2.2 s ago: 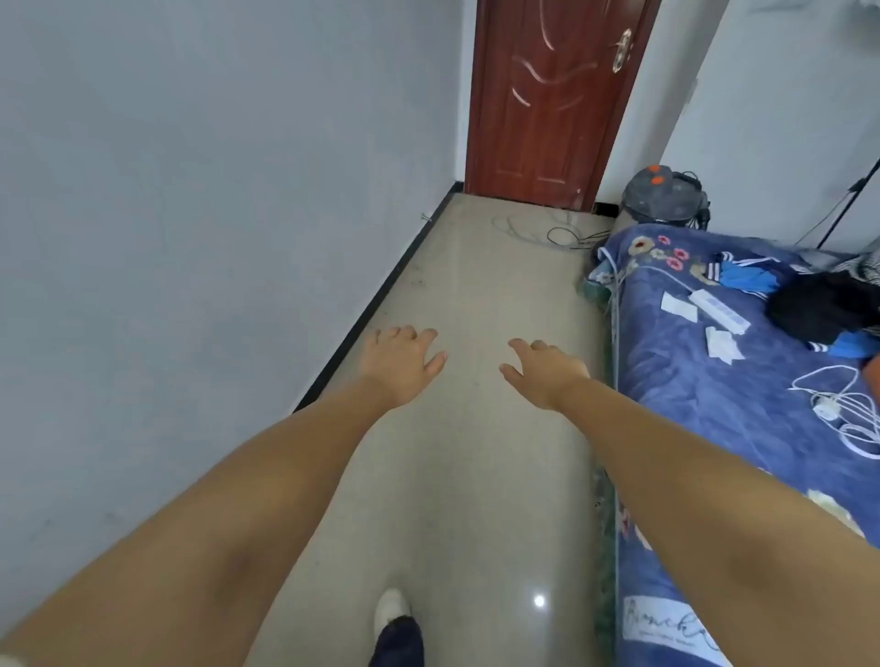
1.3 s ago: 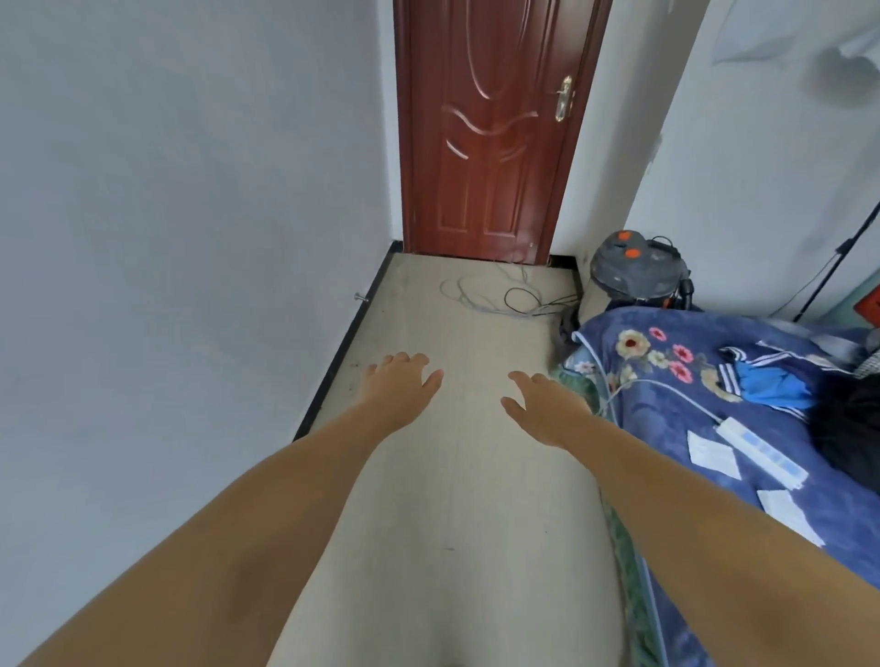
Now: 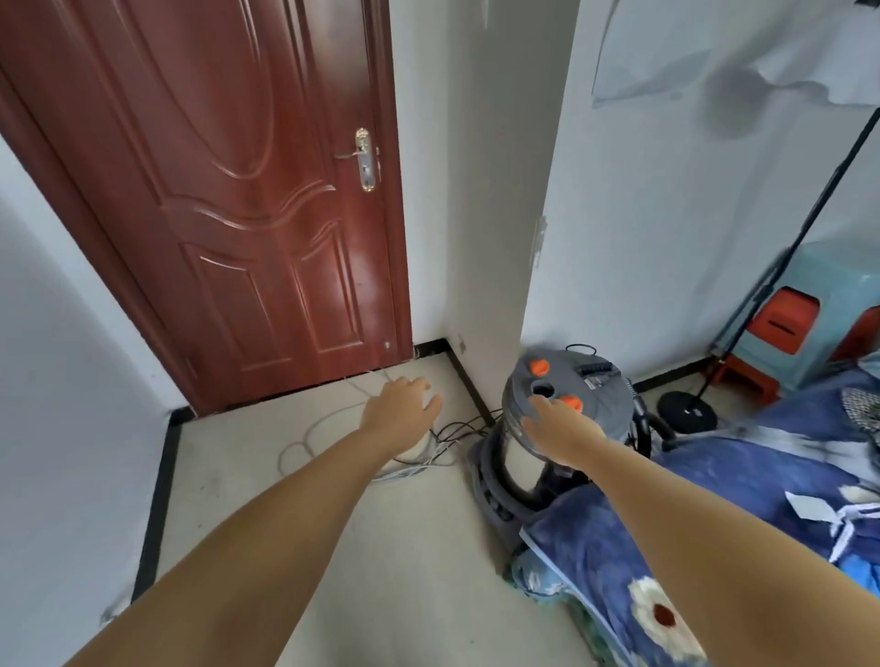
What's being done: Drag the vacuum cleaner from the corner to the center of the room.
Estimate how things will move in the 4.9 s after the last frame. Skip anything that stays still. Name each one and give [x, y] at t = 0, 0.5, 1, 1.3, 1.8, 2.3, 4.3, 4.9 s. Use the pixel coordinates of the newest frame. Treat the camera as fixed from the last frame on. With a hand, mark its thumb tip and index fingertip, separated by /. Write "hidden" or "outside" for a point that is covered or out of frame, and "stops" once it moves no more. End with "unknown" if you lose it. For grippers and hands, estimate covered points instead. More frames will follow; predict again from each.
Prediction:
grey canister vacuum cleaner with orange knobs: [564, 410] [564, 410] [564, 410] [567, 409] [556, 417] [505, 436] [337, 561] outside
ribbed vacuum hose with black and orange handle: [639, 426] [639, 426] [639, 426] [599, 367] [596, 374] [548, 389] [330, 464] [209, 643]
black power cord with plug: [454, 433] [454, 433] [454, 433] [454, 433] [454, 433] [421, 418] [390, 439] [377, 484]
left hand: [435, 393]/[427, 388] [479, 325]/[469, 336] [533, 340]/[526, 346] [548, 360]/[541, 359] [539, 366]/[534, 359] [484, 385]/[482, 380] [275, 540]/[263, 541] outside
right hand: [526, 413]/[533, 400] [543, 358]/[549, 365] [583, 356]/[591, 363] [596, 370]/[599, 389] [596, 380]/[587, 392] [542, 396]/[532, 407] [346, 497]/[354, 509] [265, 649]/[283, 651]

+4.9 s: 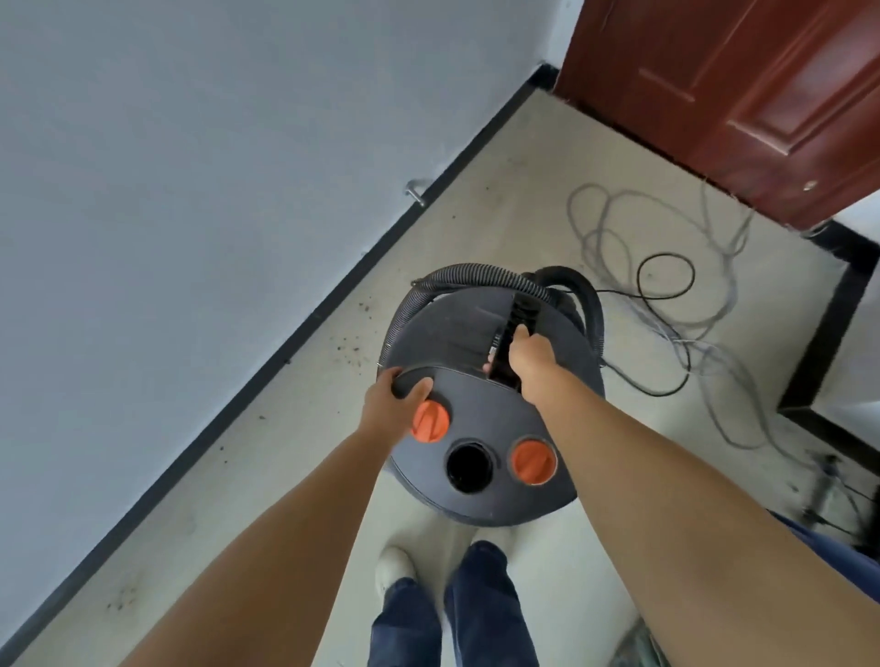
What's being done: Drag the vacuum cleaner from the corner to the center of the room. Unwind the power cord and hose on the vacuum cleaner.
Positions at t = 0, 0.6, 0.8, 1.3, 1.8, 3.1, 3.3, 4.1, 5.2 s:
grey canister vacuum cleaner with orange knobs: [484, 402] [408, 569] [384, 624] outside outside outside outside outside outside
ribbed vacuum hose with black and orange handle: [481, 275] [283, 483] [225, 574] outside outside outside outside outside outside
black power cord with plug: [660, 309] [570, 455] [538, 512] hidden hidden outside outside outside outside
left hand: [429, 380]/[408, 373] [349, 625]/[314, 603] outside outside outside outside outside outside outside
right hand: [523, 328]/[522, 343] [377, 491]/[389, 495] [328, 553]/[341, 562] outside outside outside outside outside outside

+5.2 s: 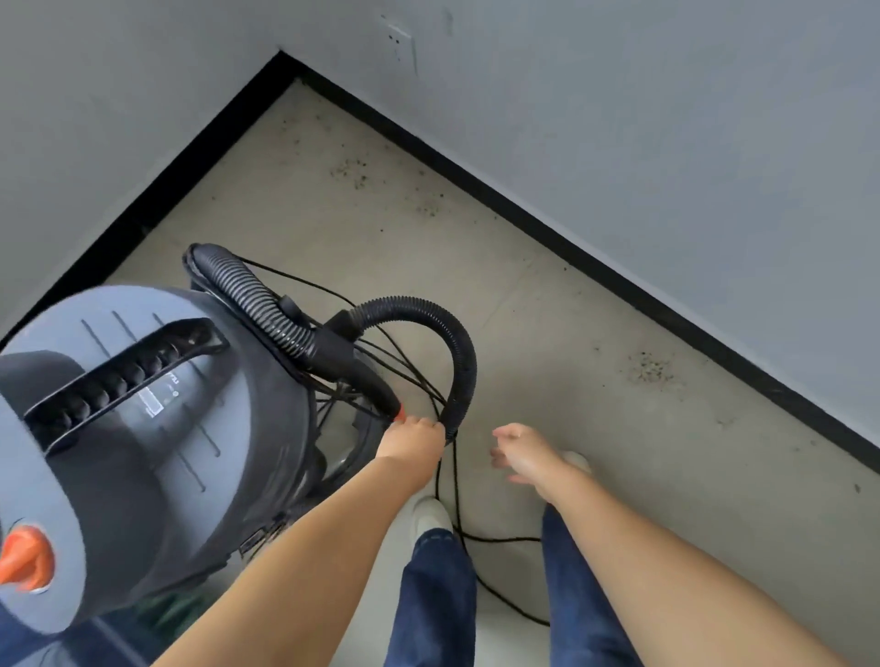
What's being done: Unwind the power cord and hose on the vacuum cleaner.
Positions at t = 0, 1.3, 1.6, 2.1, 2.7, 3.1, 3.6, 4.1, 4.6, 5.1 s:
ribbed vacuum hose with black and orange handle: [282, 327] [282, 327] [282, 327] [282, 327] [282, 327] [282, 327] [270, 258] [212, 146] [144, 104] [214, 49]
black power cord with plug: [447, 474] [497, 360] [485, 295] [501, 361] [488, 415] [452, 457] [378, 453] [341, 398] [275, 366] [270, 288]
left hand: [418, 443]/[429, 423] [502, 494]/[492, 459] [482, 347]/[473, 348] [481, 395]/[479, 396] [444, 448]/[443, 450] [407, 481]/[416, 469] [391, 495]/[397, 472] [346, 453]/[353, 421] [206, 345]/[226, 317] [186, 223]/[192, 255]
right hand: [503, 437]/[491, 433] [529, 371]/[516, 372] [515, 269]/[500, 270] [507, 332]/[493, 330] [462, 359]/[461, 342] [385, 409]/[372, 372] [323, 334]/[329, 329] [298, 199]/[319, 200] [246, 165]/[268, 165] [305, 74]/[305, 56]

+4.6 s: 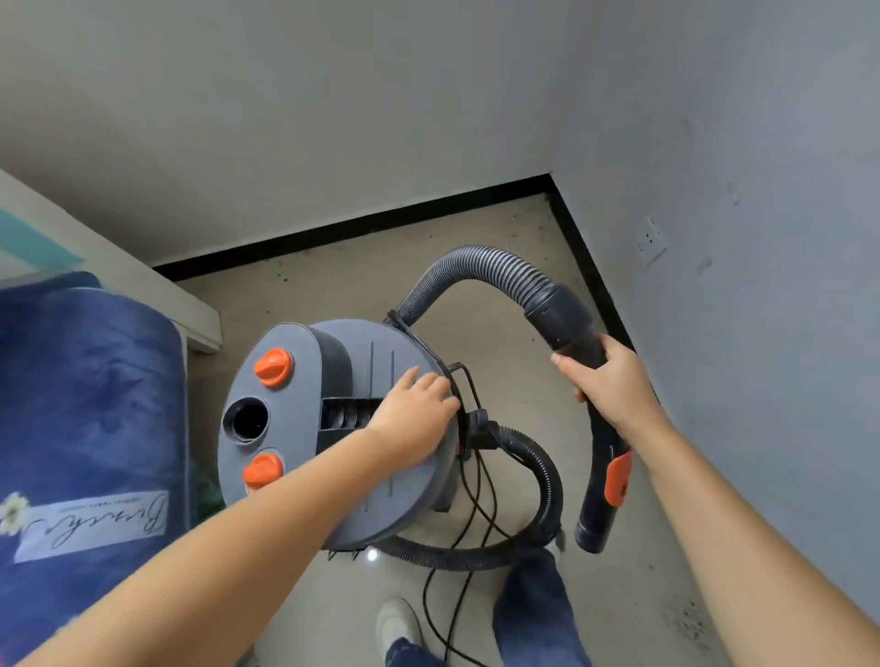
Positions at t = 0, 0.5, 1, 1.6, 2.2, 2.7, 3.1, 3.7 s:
ribbed vacuum hose with black and orange handle: [516, 278] [550, 242] [503, 293] [429, 241] [404, 226] [464, 355] [447, 353] [458, 406]
black power cord with plug: [461, 454] [463, 370] [492, 274] [571, 330] [655, 505] [671, 536] [635, 502] [551, 448]
left hand: [433, 412]/[449, 396] [444, 297]/[427, 310] [503, 220]/[512, 230] [525, 260]/[522, 274] [494, 277]/[485, 284] [487, 444]/[463, 429] [484, 440]/[455, 405] [483, 526]/[457, 473]
right hand: [552, 354]/[562, 357] [602, 287]/[611, 279] [547, 319]/[548, 309] [510, 277]/[502, 266] [615, 508]/[593, 513] [733, 500]/[696, 508] [673, 466]/[639, 476] [503, 426]/[502, 396]

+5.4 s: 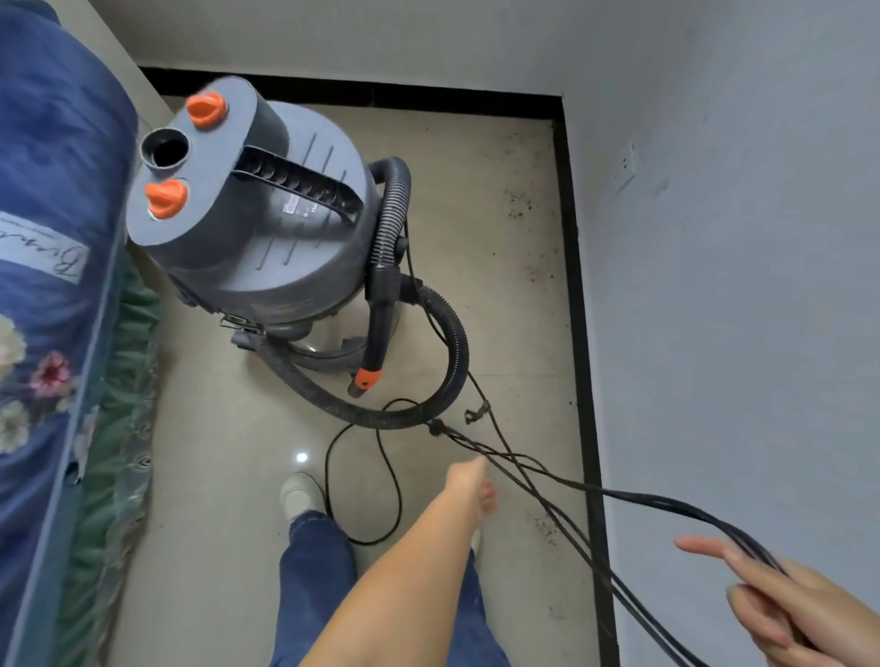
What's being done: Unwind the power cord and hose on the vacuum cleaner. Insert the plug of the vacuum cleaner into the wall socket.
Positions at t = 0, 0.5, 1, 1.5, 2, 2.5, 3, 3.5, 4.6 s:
black power cord with plug: hidden hidden hidden [528, 404] [527, 264] [489, 238] [495, 239] [500, 262] [498, 270]

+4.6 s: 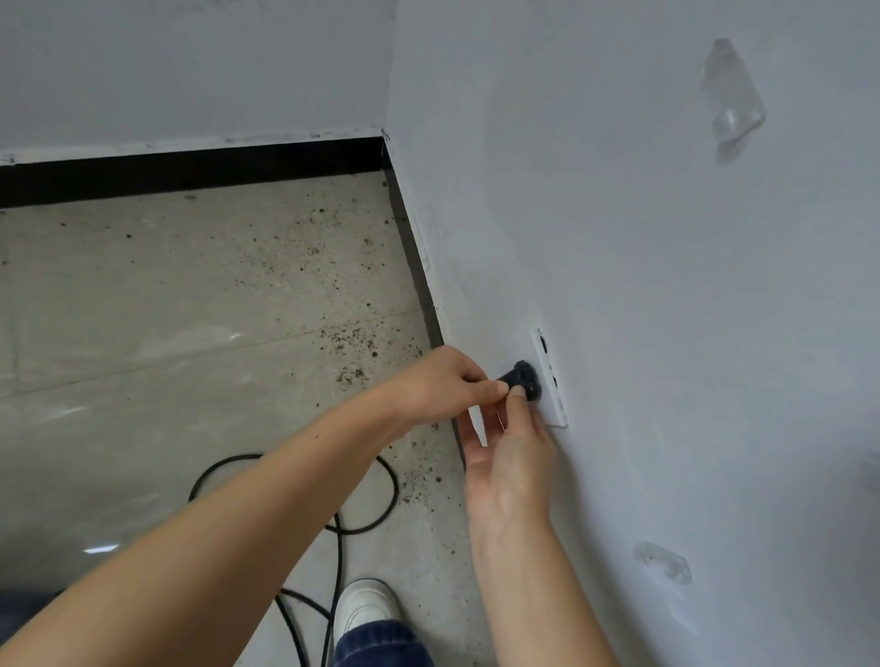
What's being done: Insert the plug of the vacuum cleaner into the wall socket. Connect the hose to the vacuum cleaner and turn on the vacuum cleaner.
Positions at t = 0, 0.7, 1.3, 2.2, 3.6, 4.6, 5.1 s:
black power cord with plug: [337, 509] [317, 452] [341, 524] [348, 480] stops
left hand: [506, 382]/[497, 410] [506, 374]/[492, 398] [509, 376]/[497, 400] outside unknown
right hand: [504, 389]/[495, 375] [531, 442]/[524, 428] [528, 437]/[520, 428] outside/[197, 554] unknown

